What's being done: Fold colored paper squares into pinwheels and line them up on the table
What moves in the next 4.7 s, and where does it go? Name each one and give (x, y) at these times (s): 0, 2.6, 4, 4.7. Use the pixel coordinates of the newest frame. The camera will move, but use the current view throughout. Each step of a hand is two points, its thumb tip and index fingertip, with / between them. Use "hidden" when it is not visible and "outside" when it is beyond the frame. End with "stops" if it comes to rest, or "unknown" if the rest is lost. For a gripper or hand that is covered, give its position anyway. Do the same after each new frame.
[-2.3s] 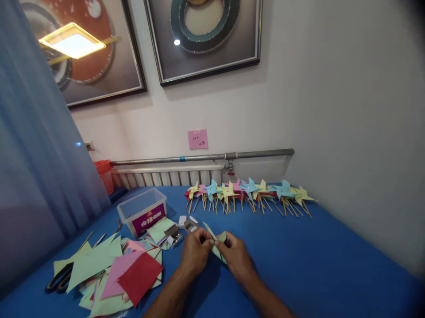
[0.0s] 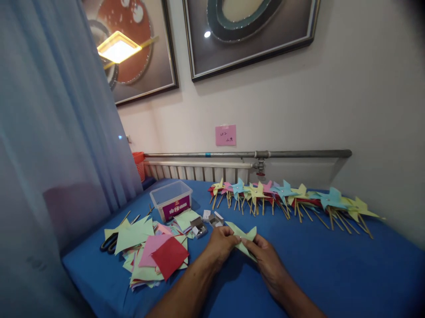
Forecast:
thin wooden stick: hidden (214, 207) (229, 244) (235, 251)
left hand: (243, 239)/(235, 240) (215, 210)/(216, 213) (236, 239)/(234, 237) (240, 243)/(238, 244)
right hand: (238, 236)/(237, 233) (244, 234)/(247, 234) stops

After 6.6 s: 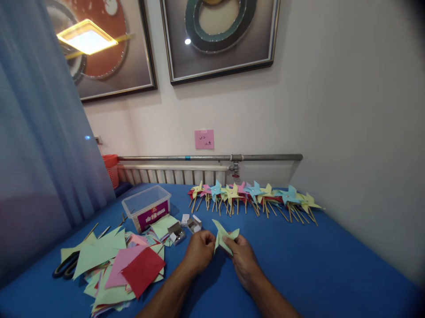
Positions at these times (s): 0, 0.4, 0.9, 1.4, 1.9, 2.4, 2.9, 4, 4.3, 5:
light green paper pinwheel: (224, 237) (233, 231) (227, 217) (204, 183) (205, 188) stops
thin wooden stick: hidden (219, 240) (213, 229) (197, 199) (202, 201) hidden hidden hidden hidden hidden
red paper square: (143, 270) (143, 270) (143, 270) (143, 270) (143, 270) (143, 270) (142, 269) (225, 234) (218, 238) (221, 244)
left hand: (214, 245)/(215, 246) (212, 244)/(214, 246) (203, 236)/(206, 241) (195, 205)/(198, 208) (199, 202)/(198, 202) (208, 279)/(211, 284) (139, 283)/(141, 276) (215, 237)/(218, 239) unknown
right hand: (220, 234)/(222, 234) (230, 229)/(232, 230) (242, 221)/(239, 227) (212, 242)/(215, 252) (212, 243)/(216, 252) (217, 237)/(219, 248) (216, 237)/(220, 249) (226, 231)/(224, 234) (221, 231)/(216, 236) (219, 234)/(216, 242)

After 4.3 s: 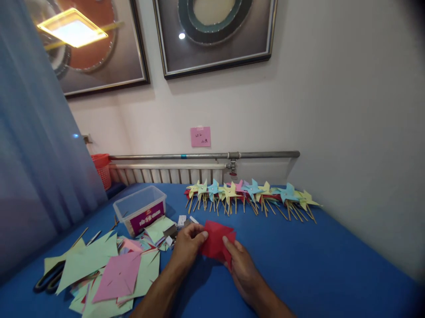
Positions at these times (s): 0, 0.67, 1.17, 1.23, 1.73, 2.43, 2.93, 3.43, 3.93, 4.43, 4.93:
red paper square: (217, 241) (220, 248) (222, 248) (222, 247) (220, 244) (207, 242) (212, 246) (214, 247) (216, 246) (214, 248) (211, 247)
right hand: (220, 233)/(214, 238) (217, 236)/(215, 244) (216, 238)/(216, 245) (216, 238)/(216, 244) (215, 241)/(214, 245) (216, 245)/(213, 222) (217, 240)/(214, 245) (222, 238)/(220, 241) (221, 239)/(219, 229) (221, 236)/(222, 240) (218, 238)/(214, 244)

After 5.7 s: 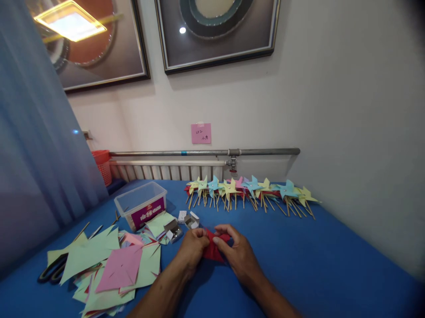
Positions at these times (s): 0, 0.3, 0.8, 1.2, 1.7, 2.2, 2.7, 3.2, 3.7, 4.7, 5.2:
red paper square: (213, 244) (213, 242) (214, 243) (215, 244) (214, 242) (217, 240) (224, 235) (224, 237) (221, 241) (220, 240) (217, 242)
left hand: (212, 242)/(209, 241) (215, 240)/(209, 241) (216, 240)/(210, 242) (220, 239)/(210, 243) (218, 234)/(208, 241) (219, 234)/(212, 238) (214, 249)/(221, 238) (216, 245)/(222, 238) (214, 256)/(224, 255) (216, 243)/(213, 246) (213, 242)/(209, 245)
right hand: (215, 236)/(213, 229) (217, 235)/(214, 230) (219, 235)/(215, 235) (218, 235)/(215, 230) (220, 230)/(222, 220) (214, 233)/(214, 234) (221, 229)/(223, 230) (218, 230)/(219, 231) (213, 236)/(216, 233) (212, 236)/(215, 236) (213, 237)/(210, 241)

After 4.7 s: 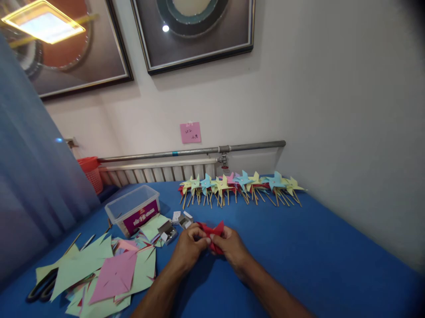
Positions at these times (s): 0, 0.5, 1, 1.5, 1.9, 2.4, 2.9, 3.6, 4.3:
left hand: (209, 239)/(207, 243) (206, 239)/(203, 243) (204, 228)/(198, 233) (209, 236)/(204, 233) (168, 226)/(171, 231) (166, 234)/(170, 236) (166, 225)/(167, 230) (208, 235)/(206, 239) (205, 237)/(208, 240)

